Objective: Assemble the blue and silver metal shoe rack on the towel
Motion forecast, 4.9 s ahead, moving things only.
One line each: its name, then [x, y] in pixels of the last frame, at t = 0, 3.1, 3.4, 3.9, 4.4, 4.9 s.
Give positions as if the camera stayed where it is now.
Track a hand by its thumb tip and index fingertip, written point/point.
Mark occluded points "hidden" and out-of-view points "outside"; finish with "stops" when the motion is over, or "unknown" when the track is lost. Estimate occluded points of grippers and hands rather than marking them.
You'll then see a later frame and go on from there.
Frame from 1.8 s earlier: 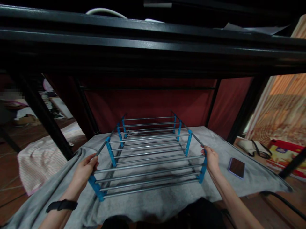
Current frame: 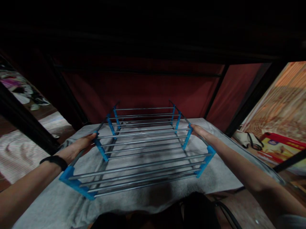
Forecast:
blue and silver metal shoe rack: [145, 145] [153, 150] [153, 150] [153, 150] [153, 150] [149, 147]
silver metal rod: [147, 185] [156, 186] [156, 186] [156, 186] [156, 186] [155, 180]
left hand: [98, 135]/[101, 135] [85, 212]/[78, 209] [90, 212]/[83, 208] [87, 204]/[75, 204] [147, 200]/[150, 194] [171, 180]/[174, 178]

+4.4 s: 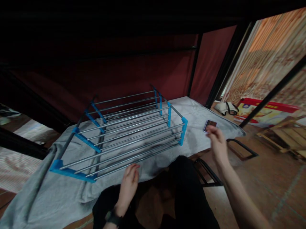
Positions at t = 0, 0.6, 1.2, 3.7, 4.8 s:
left hand: [136, 171]/[139, 166] [158, 153]/[161, 151] [158, 153]/[162, 149] [160, 152]/[163, 149] [163, 151]/[165, 148]

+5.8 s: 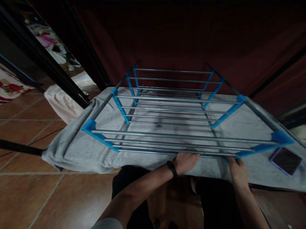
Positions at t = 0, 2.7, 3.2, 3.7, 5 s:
blue and silver metal shoe rack: [173, 116] [166, 114] [165, 114] [165, 114] [180, 113]
silver metal rod: [173, 154] [168, 152] [168, 151] [168, 150] [179, 152]
right hand: [230, 157]/[228, 158] [175, 157]/[177, 155] unknown

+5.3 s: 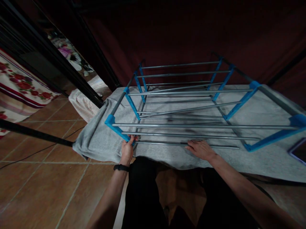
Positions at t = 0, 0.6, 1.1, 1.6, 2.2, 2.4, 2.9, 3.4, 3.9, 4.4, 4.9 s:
blue and silver metal shoe rack: [185, 107] [185, 107] [184, 106] [178, 109] [176, 108] [176, 109] [174, 106] stops
silver metal rod: [185, 144] [186, 145] [184, 144] [179, 143] [179, 140] [180, 141] [177, 141] [175, 142] [174, 143] [172, 143] [171, 143]
left hand: [134, 135]/[133, 137] [134, 135]/[132, 137] [134, 135]/[133, 137] [143, 148]/[142, 143] [189, 143]/[192, 141] [190, 142]/[192, 140] [189, 144]/[193, 142] [189, 146]/[194, 144] stops
right hand: [186, 147]/[188, 147] [186, 147]/[188, 147] [185, 146]/[188, 147] [184, 146]/[186, 142] [254, 147]/[254, 145] [247, 143]/[244, 145] [243, 144]/[239, 143] [241, 145]/[237, 143] [241, 147]/[238, 146] stops

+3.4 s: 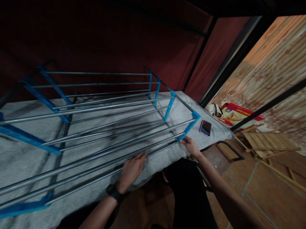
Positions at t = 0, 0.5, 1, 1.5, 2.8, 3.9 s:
blue and silver metal shoe rack: [115, 121] [114, 122] [114, 123] [114, 124] [111, 124] [114, 128]
left hand: [144, 160]/[148, 155] [143, 160]/[147, 155] [143, 161]/[147, 156] [142, 162]/[146, 157] [139, 175]/[149, 165] [173, 132]/[176, 130]
right hand: [179, 141]/[177, 139] [180, 142]/[178, 141] [179, 142]/[178, 142] [179, 142]/[178, 141] [183, 141]/[183, 134] [197, 119]/[188, 119]

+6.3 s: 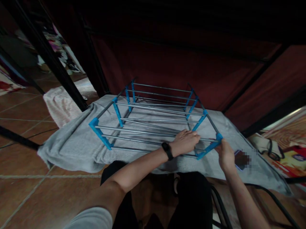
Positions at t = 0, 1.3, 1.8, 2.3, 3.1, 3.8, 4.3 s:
left hand: [198, 143]/[199, 144] [203, 148]/[209, 146] [206, 151]/[208, 147] [144, 160]/[144, 164] [112, 151]/[113, 147] [114, 151]/[114, 147] [114, 151]/[114, 150]

